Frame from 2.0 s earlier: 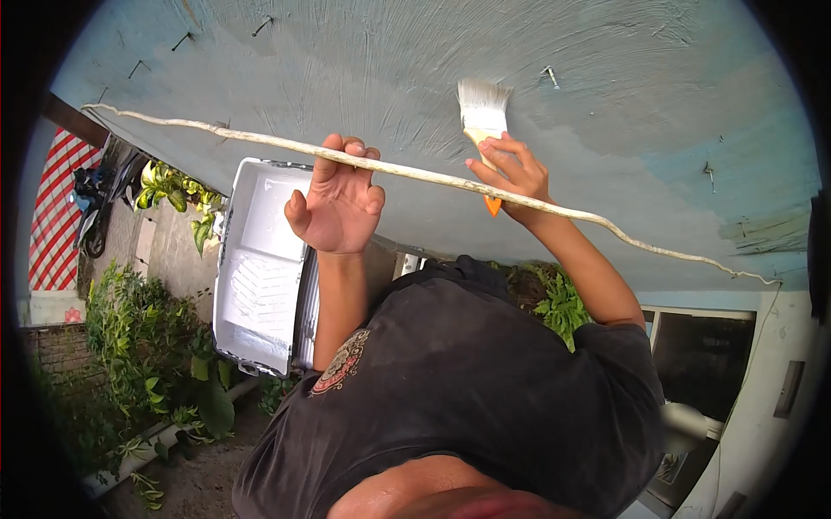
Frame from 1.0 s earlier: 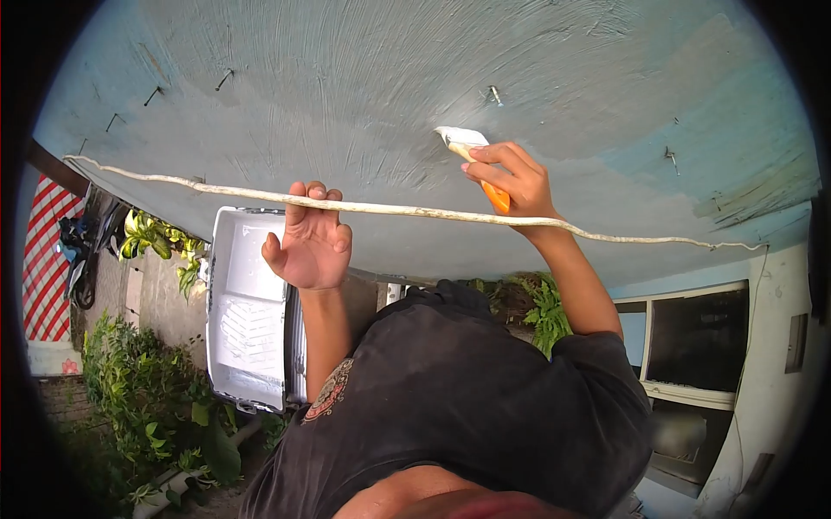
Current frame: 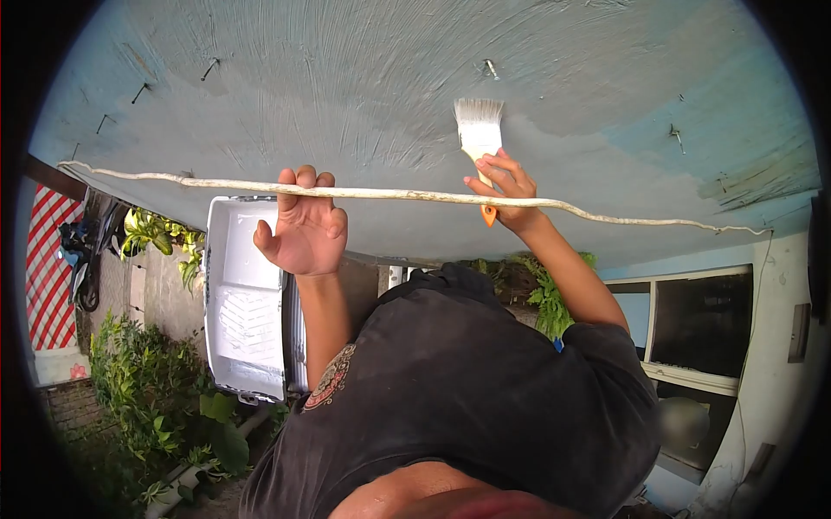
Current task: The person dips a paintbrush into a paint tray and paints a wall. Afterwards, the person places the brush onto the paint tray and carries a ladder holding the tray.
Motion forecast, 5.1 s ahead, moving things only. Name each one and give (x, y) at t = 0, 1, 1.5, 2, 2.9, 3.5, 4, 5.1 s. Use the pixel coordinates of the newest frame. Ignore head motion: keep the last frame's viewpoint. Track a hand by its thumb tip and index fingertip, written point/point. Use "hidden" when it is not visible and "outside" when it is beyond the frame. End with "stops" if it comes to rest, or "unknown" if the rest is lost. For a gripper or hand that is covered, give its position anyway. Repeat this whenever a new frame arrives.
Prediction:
paintbrush with orange-tipped handle: (483, 153) (510, 166) (598, 96) (533, 129) (626, 81) (544, 119) (557, 127) (561, 197)
long white cable: (396, 195) (412, 192) (423, 206) (423, 214) (435, 221) (437, 216) (438, 218) (451, 195)
left hand: (259, 236)/(284, 175) (269, 236)/(297, 157) (275, 274)/(296, 165) (278, 284)/(290, 165) (276, 291)/(282, 176) (281, 287)/(286, 171) (272, 291)/(280, 176) (285, 264)/(301, 157)
right hand: (475, 186)/(468, 180) (514, 179)/(515, 174) (579, 128)/(588, 125) (536, 152)/(537, 143) (621, 105)/(627, 93) (551, 148)/(549, 140) (550, 162)/(548, 153) (557, 217)/(559, 211)

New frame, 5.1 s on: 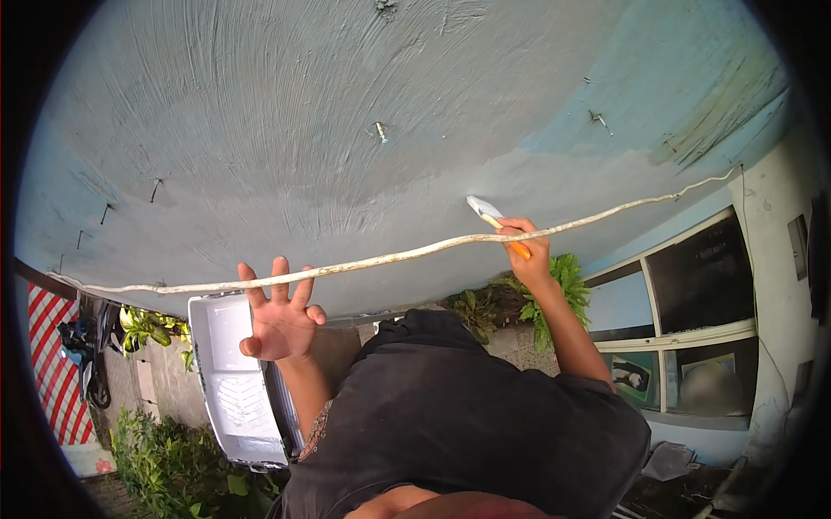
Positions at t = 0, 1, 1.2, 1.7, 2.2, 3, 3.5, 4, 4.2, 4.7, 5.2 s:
paintbrush with orange-tipped handle: (497, 223) outside (575, 110) (584, 85) (593, 56) outside (603, 60) (574, 128) (534, 164) hidden (530, 155)
long white cable: (373, 262) (385, 229) (385, 231) hidden hidden (386, 229) (382, 228) (379, 228) (383, 227) (389, 228) (390, 228)
left hand: (248, 352)/(238, 262) (264, 298)/(277, 228) (262, 297)/(276, 226) unknown
right hand: (498, 243)/(498, 238) (647, 9)/outside (588, 134)/(584, 127) unknown

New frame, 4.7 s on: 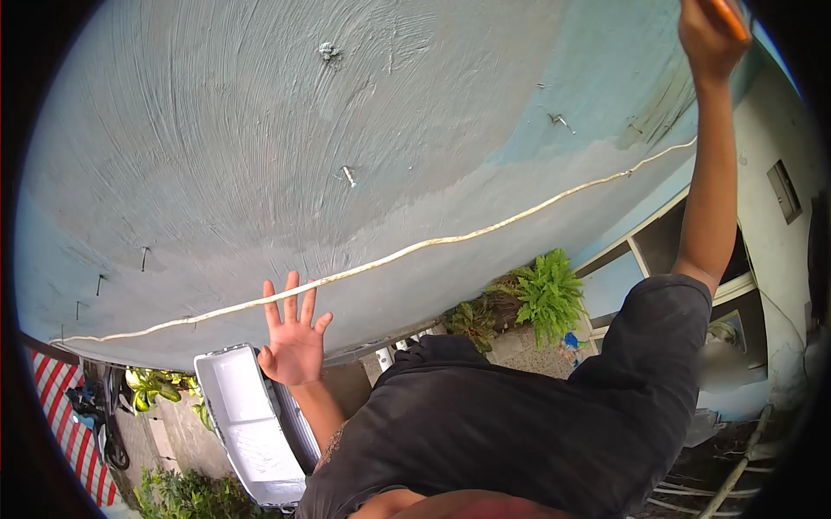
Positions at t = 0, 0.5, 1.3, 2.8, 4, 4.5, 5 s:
paintbrush with orange-tipped handle: (721, 9) (495, 174) (458, 216) (530, 164) (484, 189) (444, 227) (437, 199)
left hand: (263, 351)/(266, 280) (265, 353)/(267, 279) (267, 353)/(269, 280) (265, 353)/(266, 279) (273, 323)/(283, 280) stops
right hand: outside (510, 192)/(507, 186) (471, 225)/(467, 221) (540, 187)/(538, 183) (494, 203)/(489, 198) (460, 247)/(451, 243) (450, 212)/(446, 209)

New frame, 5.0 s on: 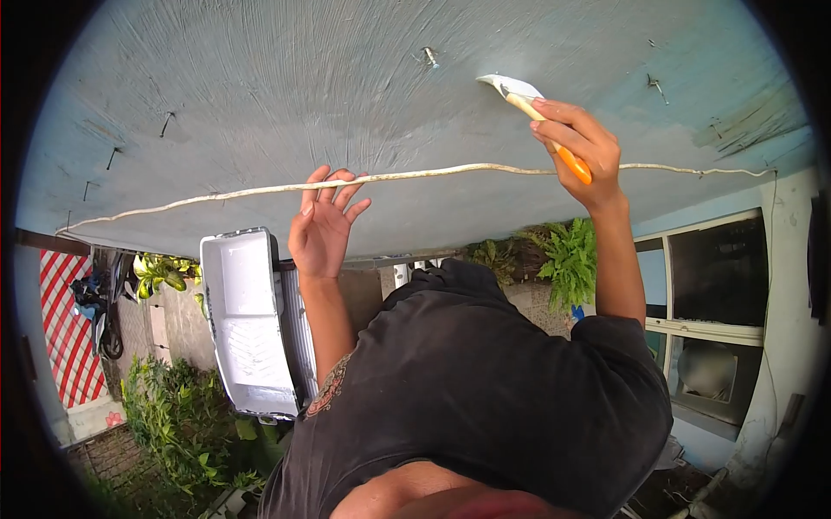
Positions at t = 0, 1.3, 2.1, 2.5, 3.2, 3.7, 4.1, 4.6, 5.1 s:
paintbrush with orange-tipped handle: (530, 110) (553, 129) (591, 120) (613, 100) (607, 91) (568, 119) (647, 121) (737, 110) (586, 156)
long white cable: (423, 173) (431, 168) (431, 176) (429, 174) (427, 179) (438, 179) stops
left hand: (307, 206)/(328, 164) (303, 218)/(320, 165) (300, 227)/(317, 169) (299, 226)/(319, 178) (296, 235)/(319, 188) (294, 235)/(314, 181) (295, 228)/(315, 172) stops
right hand: (539, 129)/(538, 123) (566, 143)/(565, 132) (597, 135)/(596, 129) (623, 109)/(622, 102) (620, 99)/(620, 92) (577, 129)/(575, 122) (660, 133)/(661, 127) (727, 122)/(731, 117) (593, 161)/(589, 154)

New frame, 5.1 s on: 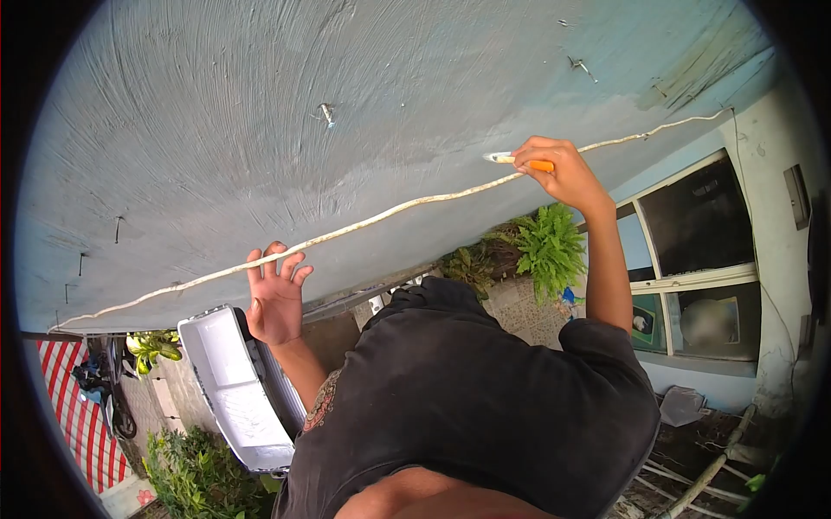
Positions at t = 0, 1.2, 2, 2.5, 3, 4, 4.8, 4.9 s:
paintbrush with orange-tipped handle: (517, 161) (509, 31) (581, 78) (621, 223) (563, 150) (539, 156) (585, 195) (631, 207)
long white cable: (371, 221) hidden (364, 224) (372, 219) (374, 239) (373, 240) (373, 238) (370, 230)
right hand: (526, 164)/(519, 158) (514, 68)/(512, 56) (581, 108)/(588, 105) (627, 236)/(623, 228) (573, 173)/(571, 163) (546, 170)/(547, 165) (598, 213)/(592, 200) (637, 228)/(634, 212)

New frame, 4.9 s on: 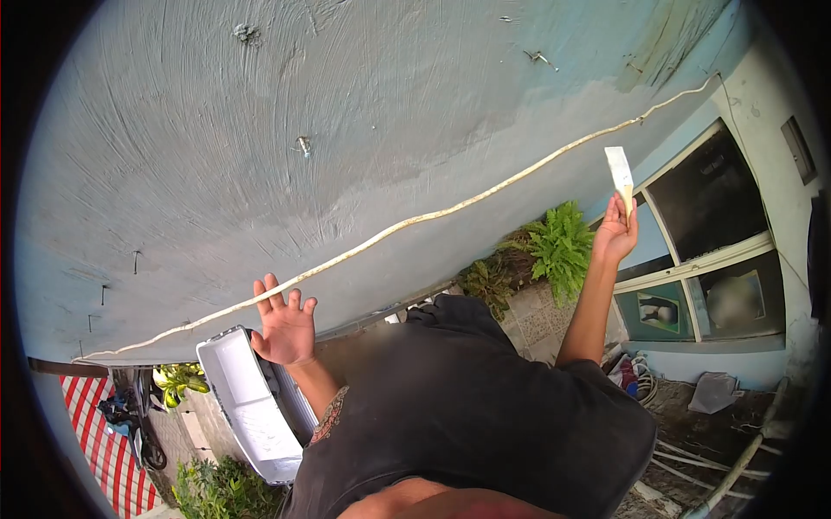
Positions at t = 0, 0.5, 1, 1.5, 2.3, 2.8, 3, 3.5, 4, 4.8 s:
paintbrush with orange-tipped handle: (626, 192) (542, 137) (588, 52) (505, 149) (525, 127) outside (528, 100) hidden outside hidden
right hand: (635, 213)/(631, 196) (565, 142)/(555, 126) (586, 82)/(583, 59) (523, 161)/(512, 145) (544, 139)/(532, 130) outside (551, 119)/(544, 107) unknown

